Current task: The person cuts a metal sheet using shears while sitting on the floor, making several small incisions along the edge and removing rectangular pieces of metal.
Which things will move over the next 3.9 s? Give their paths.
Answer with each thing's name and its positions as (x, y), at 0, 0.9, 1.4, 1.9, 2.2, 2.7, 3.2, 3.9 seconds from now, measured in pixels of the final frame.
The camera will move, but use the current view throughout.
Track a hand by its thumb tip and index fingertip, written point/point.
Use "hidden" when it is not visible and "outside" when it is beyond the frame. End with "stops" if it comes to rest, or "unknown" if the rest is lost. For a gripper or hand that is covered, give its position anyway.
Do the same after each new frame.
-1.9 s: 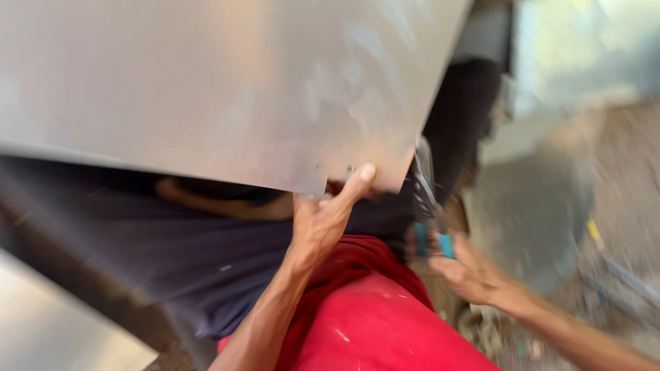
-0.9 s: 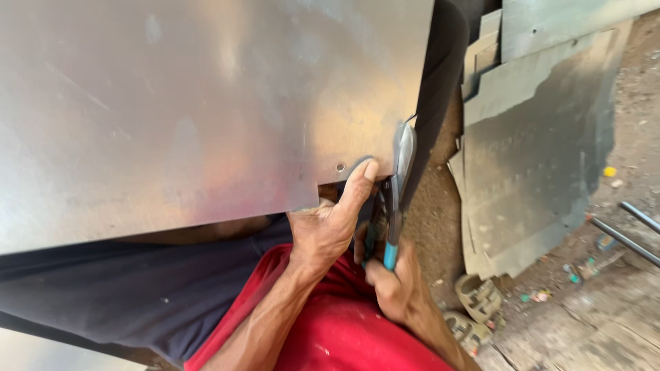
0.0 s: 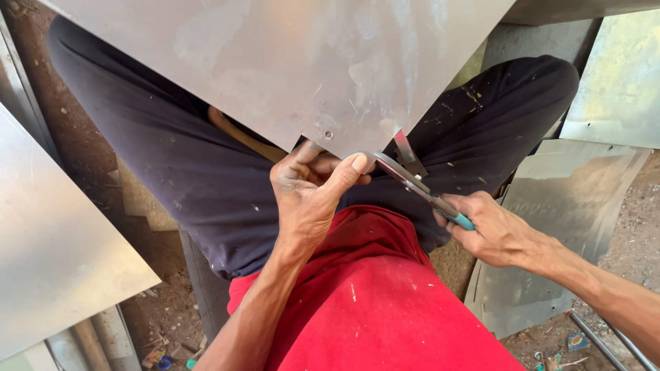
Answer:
teal-handled metal shears: (418, 188) (386, 208) (380, 221) stops
metal sheet with embossed ring: (299, 57) (278, 35) (380, 14) (524, 70) (489, 28) outside outside outside
small brown notched template: (415, 167) (415, 167) (415, 167) (415, 167) (415, 167) (415, 167) (539, 135) hidden
left hand: (357, 161)/(354, 145) (202, 80)/(218, 86) (272, 64)/(273, 41) unknown
right hand: (446, 228)/(443, 220) (415, 221)/(413, 206) (288, 162)/(269, 146) (457, 194)/(453, 196) (536, 248)/(538, 247) (576, 124)/(547, 131) (480, 149)/(477, 140) (553, 113)/(541, 126)

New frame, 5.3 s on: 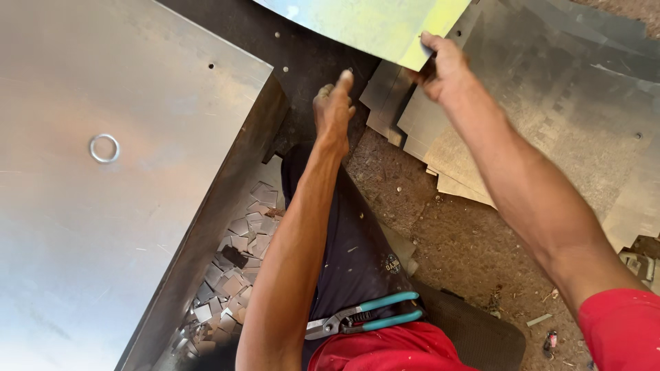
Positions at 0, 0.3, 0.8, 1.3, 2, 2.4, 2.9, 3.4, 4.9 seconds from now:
metal sheet with mottled patches: (371, 23) (434, 13) (522, 33) (418, 92) (193, 254) (75, 360) outside (75, 364) (102, 335)
small brown notched template: (234, 256) (234, 256) (234, 256) hidden hidden hidden hidden hidden (244, 240)
left hand: (348, 76)/(331, 84) (293, 18)/(301, 18) outside (244, 61)/(184, 11) outside outside (171, 329)/(142, 289) (186, 331)/(165, 277) (202, 319)/(199, 259)
right hand: (429, 37)/(423, 41) (521, 21)/(516, 24) (589, 200)/(585, 190) (545, 216)/(544, 207) (482, 165)/(482, 139) (265, 181)/(277, 171) (237, 287)/(232, 273) (233, 302)/(216, 279) (252, 240)/(251, 225)

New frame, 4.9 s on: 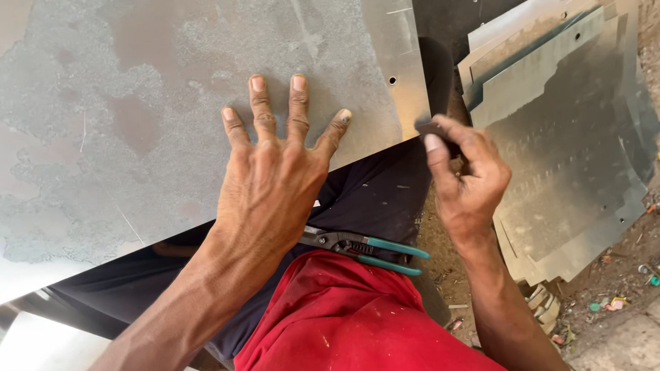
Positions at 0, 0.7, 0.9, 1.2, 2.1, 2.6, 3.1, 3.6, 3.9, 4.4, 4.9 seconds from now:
teal-handled metal shears: (359, 247) (359, 247) (371, 238) (408, 241) (360, 208) (400, 206) (379, 212) (370, 205) (364, 193) (420, 180) (443, 202)
metal sheet with mottled patches: (186, 108) (158, 143) (108, 177) (111, 225) (139, 273) (168, 181) (205, 160) (195, 167) (183, 170) (180, 161) (162, 160)
small brown notched template: (433, 132) (430, 164) (423, 172) stops
left hand: (297, 172)/(349, 110) (289, 219)/(289, 160) (292, 236)/(286, 223) (248, 242)/(247, 238) (268, 275)/(253, 247) (304, 186)/(316, 177) (322, 170)/(327, 166) (317, 186)/(321, 185) (320, 193)/(326, 192) (342, 182)/(338, 176) (365, 137)/(362, 129)
right hand: (440, 139)/(440, 120) (426, 222)/(435, 196) (418, 270)/(417, 238) (441, 262)/(424, 243) (410, 226)/(402, 213) (421, 277)/(393, 247) (384, 279)/(360, 246) (367, 263)/(358, 256) (357, 254)/(353, 242) (436, 241)/(434, 225) (431, 257)/(421, 249)

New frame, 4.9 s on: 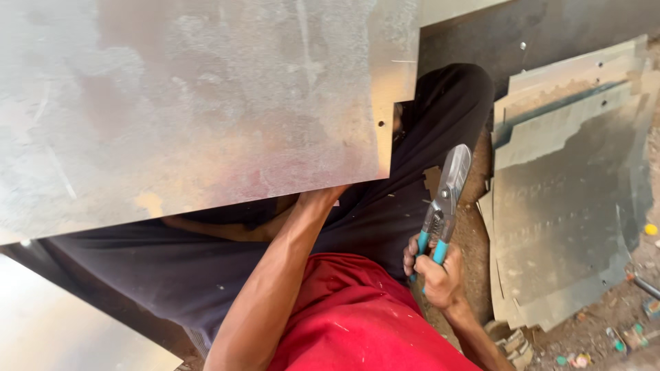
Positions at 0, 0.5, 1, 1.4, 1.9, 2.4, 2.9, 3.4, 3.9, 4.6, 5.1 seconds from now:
teal-handled metal shears: (441, 211) (412, 186) (425, 173) (408, 193) (380, 178) (361, 178) (350, 179) (395, 197) (385, 188) (373, 196) (381, 194)
metal sheet with mottled patches: (196, 103) (253, 50) (322, 45) (292, 67) (132, 184) (179, 179) (176, 180) (147, 172) (213, 116) (175, 135) (201, 118)
left hand: (394, 129)/(390, 121) (395, 122)/(388, 112) (433, 123)/(429, 124) (422, 122)/(420, 119) (282, 201)/(267, 189) (284, 207)/(269, 191) (290, 214)/(274, 192) (271, 214)/(271, 200) (350, 142)/(348, 130) (306, 154)/(308, 145) (332, 142)/(330, 131)
right hand: (421, 263)/(413, 254) (387, 253)/(370, 219) (400, 227)/(389, 218) (391, 254)/(378, 239) (433, 213)/(410, 196) (409, 205)/(386, 190) (395, 196)/(388, 188) (433, 242)/(410, 225) (381, 254)/(370, 240) (392, 255)/(381, 235) (376, 266)/(365, 246)

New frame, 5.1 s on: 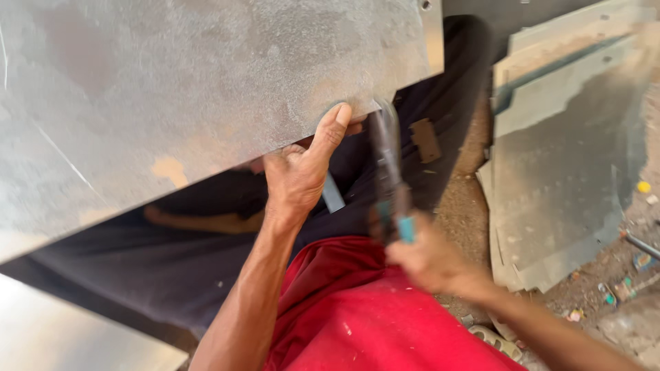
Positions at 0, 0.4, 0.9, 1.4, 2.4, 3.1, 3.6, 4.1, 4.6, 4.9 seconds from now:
teal-handled metal shears: (392, 175) (380, 167) (406, 161) (390, 176) (454, 155) (380, 173) (347, 164) (370, 175) (392, 151) (429, 148)
metal sheet with mottled patches: (196, 93) (196, 96) (188, 104) (206, 92) (174, 91) (136, 126) (139, 144) (154, 123) (172, 116) (162, 116)
left hand: (344, 119)/(339, 106) (339, 118)/(335, 104) (331, 131)/(332, 119) (360, 116)/(357, 104) (387, 113)/(375, 102) (208, 163)/(208, 159) (228, 167)/(239, 154) (327, 112)/(321, 96) (347, 103)/(345, 94) (362, 93)/(358, 98)
right hand: (390, 251)/(376, 231) (380, 225)/(375, 223) (441, 212)/(429, 200) (392, 255)/(377, 234) (442, 220)/(428, 212) (422, 224)/(400, 207) (395, 201)/(382, 193) (366, 246)/(354, 228) (400, 213)/(399, 199) (438, 202)/(434, 195)

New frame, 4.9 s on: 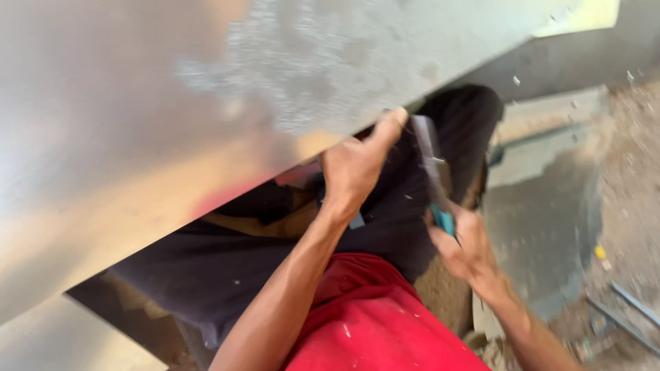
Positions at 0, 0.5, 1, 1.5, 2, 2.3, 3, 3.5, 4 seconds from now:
teal-handled metal shears: (434, 175) (424, 153) (397, 183) (340, 202) (341, 178) (354, 190) (371, 168) (382, 235) (382, 235)
metal sheet with mottled patches: (217, 98) (194, 100) (166, 124) (119, 196) (134, 210) (138, 203) (135, 188) (133, 181) (83, 178)
left hand: (393, 112)/(386, 118) (315, 192)/(293, 144) outside (211, 212)/(221, 197) (224, 223)/(232, 208) (272, 191)/(271, 180) (286, 161)/(292, 151) (301, 150)/(293, 142) (88, 282)/outside
right hand: (437, 224)/(434, 218) (420, 214)/(415, 213) (412, 219)/(409, 212) (387, 240)/(359, 225) (384, 200)/(377, 194) (378, 249)/(361, 236) (418, 211)/(417, 195) (418, 235)/(435, 219) (296, 158)/(291, 144)

